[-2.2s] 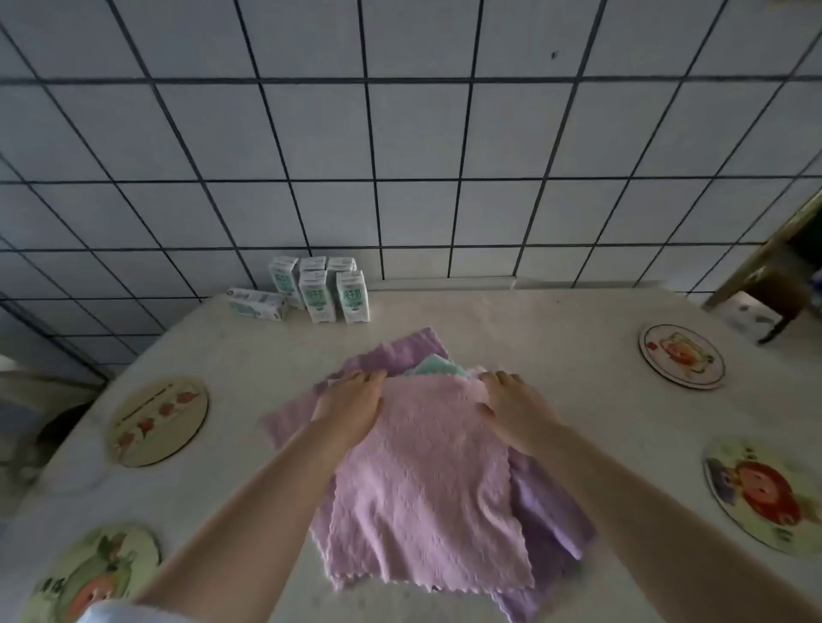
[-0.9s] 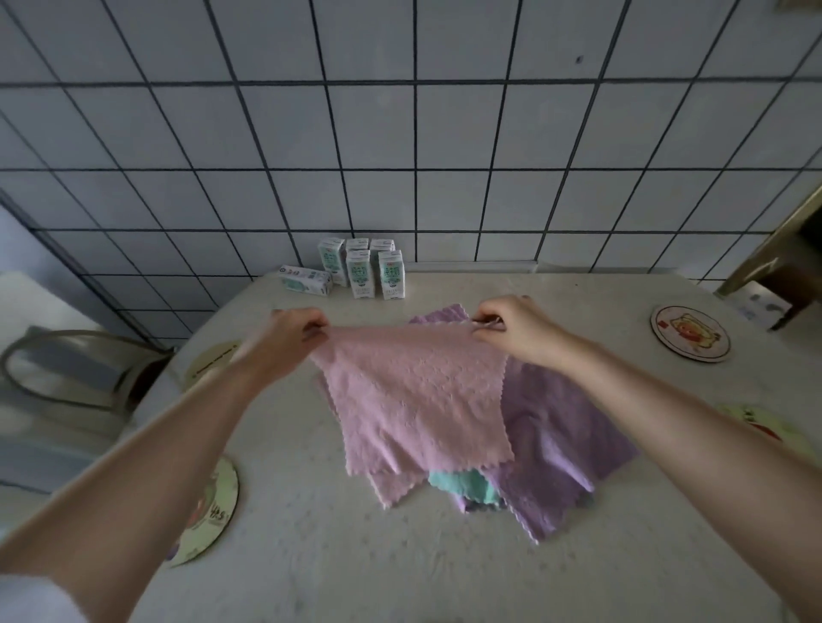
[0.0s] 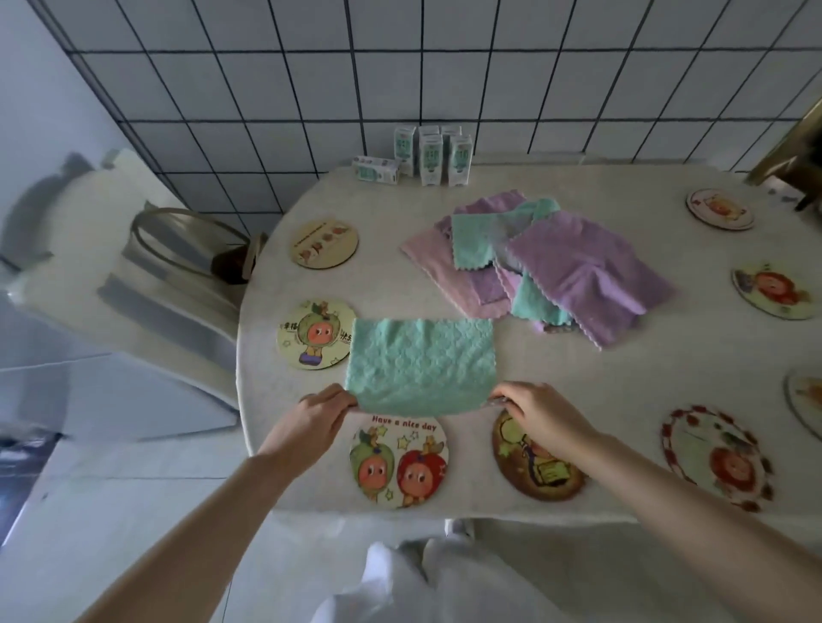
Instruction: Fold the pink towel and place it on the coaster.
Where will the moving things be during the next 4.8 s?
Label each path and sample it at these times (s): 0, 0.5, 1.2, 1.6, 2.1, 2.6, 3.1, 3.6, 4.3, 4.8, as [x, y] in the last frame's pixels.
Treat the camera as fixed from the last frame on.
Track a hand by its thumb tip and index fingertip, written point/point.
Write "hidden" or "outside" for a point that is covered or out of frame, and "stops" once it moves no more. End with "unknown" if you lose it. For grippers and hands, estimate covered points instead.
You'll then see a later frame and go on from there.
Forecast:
pink towel with mint green reverse: [421, 367] [428, 408] [430, 384] [429, 380] [441, 374] [430, 377] [432, 379] [433, 387] [440, 425] [425, 386]
left hand: [348, 412]/[356, 408] [348, 447]/[359, 441] [359, 358]/[360, 354] [357, 349]/[357, 352] [376, 358]/[373, 351] [411, 452]/[407, 407] [381, 450]/[371, 405] [434, 452]/[437, 406] [443, 482]/[451, 454] [400, 387]/[405, 408]
right hand: [504, 405]/[489, 395] [508, 451]/[504, 444] [498, 358]/[505, 365] [493, 354]/[506, 365] [502, 362]/[504, 350] [498, 445]/[467, 416] [526, 445]/[490, 419] [493, 445]/[473, 441] [507, 435]/[467, 433] [450, 382]/[473, 385]

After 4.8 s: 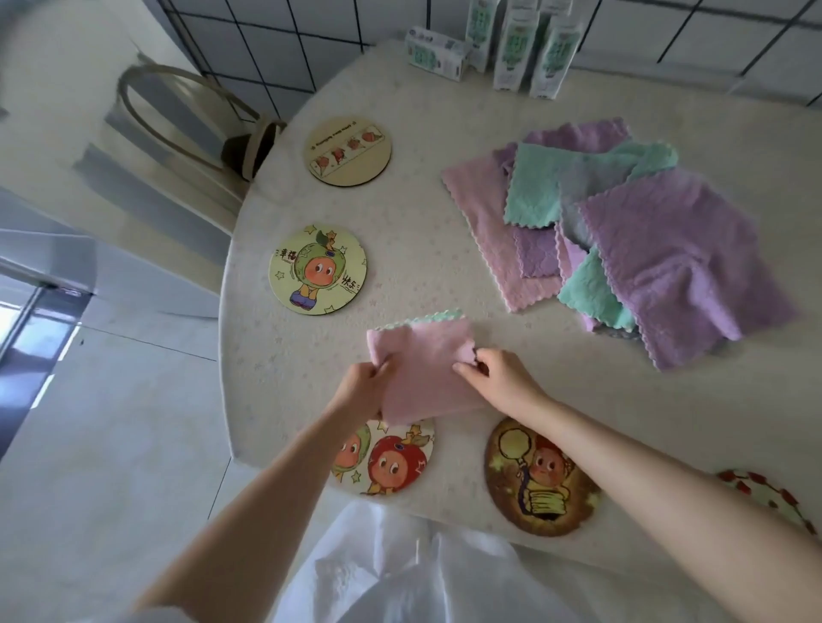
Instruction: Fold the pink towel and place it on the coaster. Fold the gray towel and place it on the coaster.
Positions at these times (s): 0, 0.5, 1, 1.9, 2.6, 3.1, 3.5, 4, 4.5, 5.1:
pink towel with mint green reverse: [425, 370] [424, 369] [425, 366] [431, 361] [362, 146] [342, 145] stops
left hand: [396, 360]/[397, 383] [391, 369]/[387, 374] [407, 395]/[403, 343] [402, 349]/[389, 351] [339, 161]/[333, 162] [315, 154]/[302, 154] [311, 165]/[300, 159] [419, 220]/[415, 204] [570, 266]/[592, 255] [614, 228]/[631, 226]
right hand: [457, 368]/[484, 382] [454, 363]/[484, 372] [451, 389]/[476, 349] [462, 359]/[477, 370] [393, 130]/[400, 134] [388, 141]/[385, 136] [424, 166]/[420, 160] [533, 248]/[531, 242] [627, 332]/[644, 320] [721, 254]/[708, 265]

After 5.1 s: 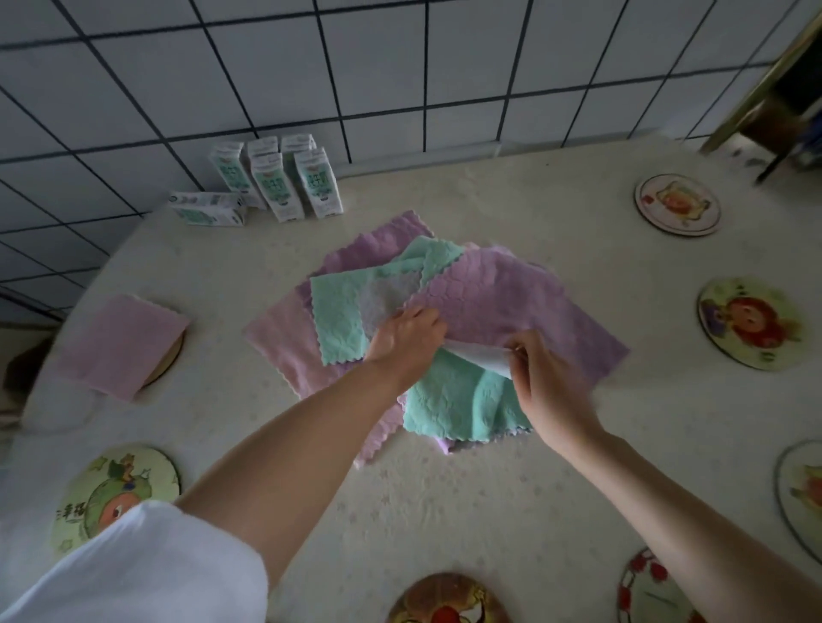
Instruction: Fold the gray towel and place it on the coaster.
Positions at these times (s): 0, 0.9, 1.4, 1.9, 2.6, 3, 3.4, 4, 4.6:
gray towel with purple reverse: [514, 312] [374, 251] [218, 395] [276, 509] [286, 507] [298, 502] [301, 505] [295, 499] [291, 486]
left hand: [426, 338]/[443, 328] [139, 228]/[165, 215] outside outside outside [113, 536]/[123, 525] [124, 510]/[131, 519] [102, 532]/[109, 518] outside/[219, 596]
right hand: [518, 349]/[515, 358] [381, 206]/[345, 194] [234, 425]/[200, 423] outside [335, 541]/[333, 545] [332, 464]/[341, 467] [336, 451]/[352, 449] [341, 457]/[350, 452] [352, 614]/[303, 576]

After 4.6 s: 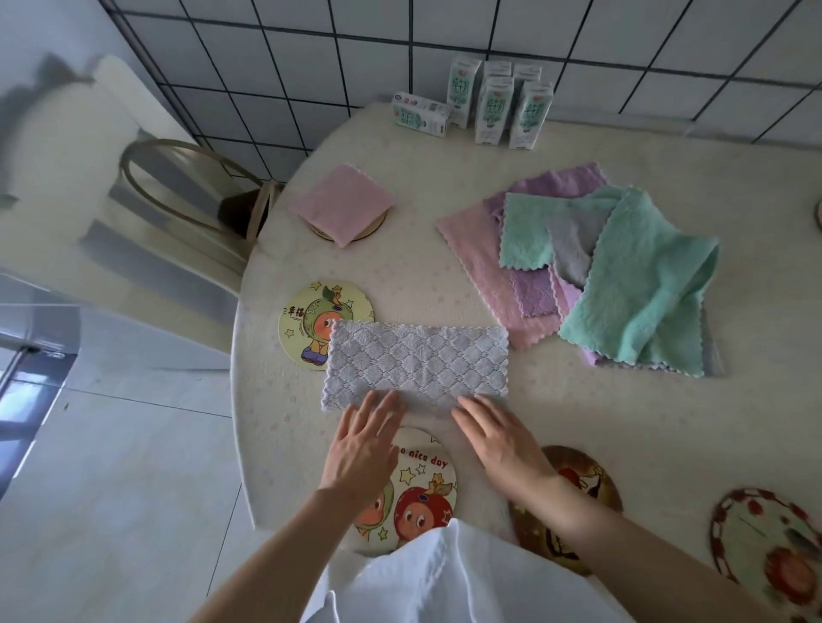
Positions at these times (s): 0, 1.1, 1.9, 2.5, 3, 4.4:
gray towel with purple reverse: [416, 366] [395, 385] [384, 426] [359, 402] [357, 401] [351, 365]
left hand: [395, 454]/[399, 403] [419, 464]/[420, 419] [363, 490]/[381, 456] [329, 423]/[338, 424] [296, 421]/[297, 432] [288, 367]/[286, 360]
right hand: [497, 449]/[462, 412] [448, 457]/[432, 452] [472, 429]/[414, 430] [385, 379]/[408, 384] [383, 374]/[404, 381] [396, 361]/[397, 355]

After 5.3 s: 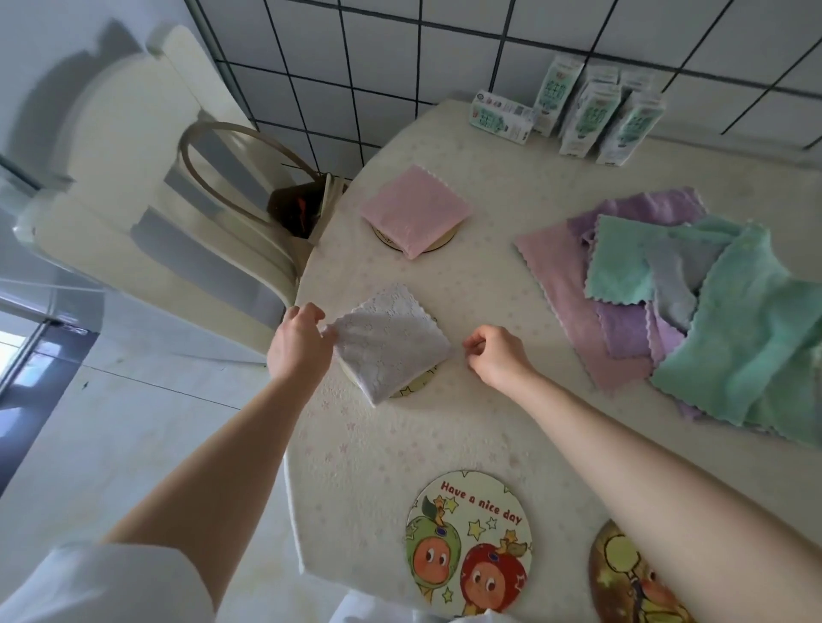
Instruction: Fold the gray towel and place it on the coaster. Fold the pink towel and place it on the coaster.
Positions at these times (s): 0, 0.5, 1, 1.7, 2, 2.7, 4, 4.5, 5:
pink towel with mint green reverse: [742, 337] [742, 337] [742, 337] [751, 317] [762, 294] [763, 228] [567, 518] [552, 488] [544, 478]
left hand: [330, 325]/[320, 316] [470, 359]/[468, 344] [677, 405]/[683, 387] [728, 391]/[703, 371] [706, 348]/[703, 342] [731, 189]/[751, 156] [469, 567]/[461, 577] [468, 471]/[469, 485] [462, 444]/[458, 447]
right hand: [475, 353]/[467, 346] [615, 399]/[605, 392] [771, 433]/[774, 418] outside outside outside [709, 591]/[737, 613] [672, 467]/[659, 459] [650, 447]/[657, 454]

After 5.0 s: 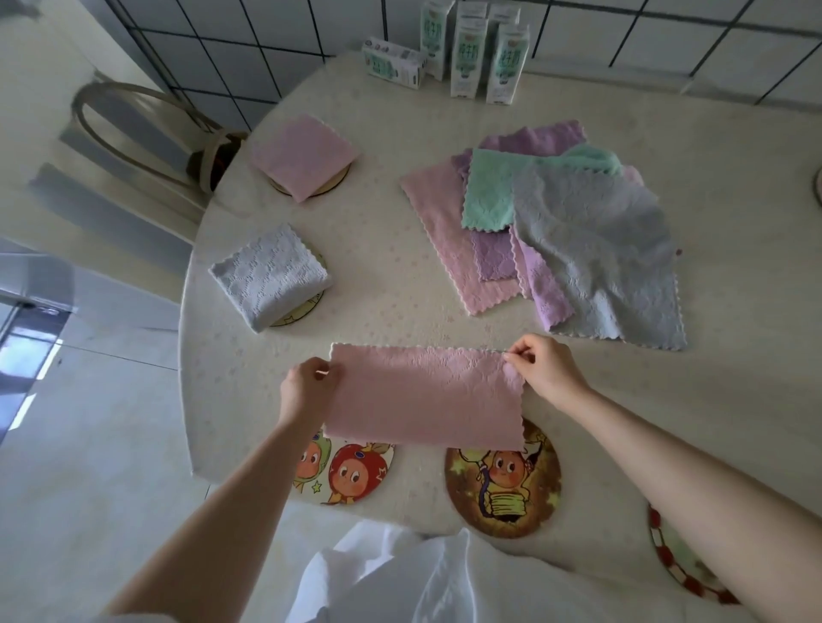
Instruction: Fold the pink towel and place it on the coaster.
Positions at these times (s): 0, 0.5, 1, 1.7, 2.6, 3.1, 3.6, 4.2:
pink towel with mint green reverse: [426, 396] [429, 396] [427, 395] [425, 398] [420, 453] [421, 457] [396, 428] [397, 419]
left hand: [335, 362]/[337, 367] [339, 389]/[320, 380] [397, 476]/[408, 430] [355, 477]/[350, 429] [441, 528]/[443, 485] [447, 522]/[443, 480] [376, 452]/[392, 467] [346, 421]/[345, 426]
right hand: [505, 356]/[512, 361] [519, 364]/[530, 352] [508, 464]/[467, 435] [520, 457]/[493, 444] [489, 491]/[463, 480] [506, 452]/[458, 456] [448, 422]/[443, 423] [409, 372]/[413, 370]

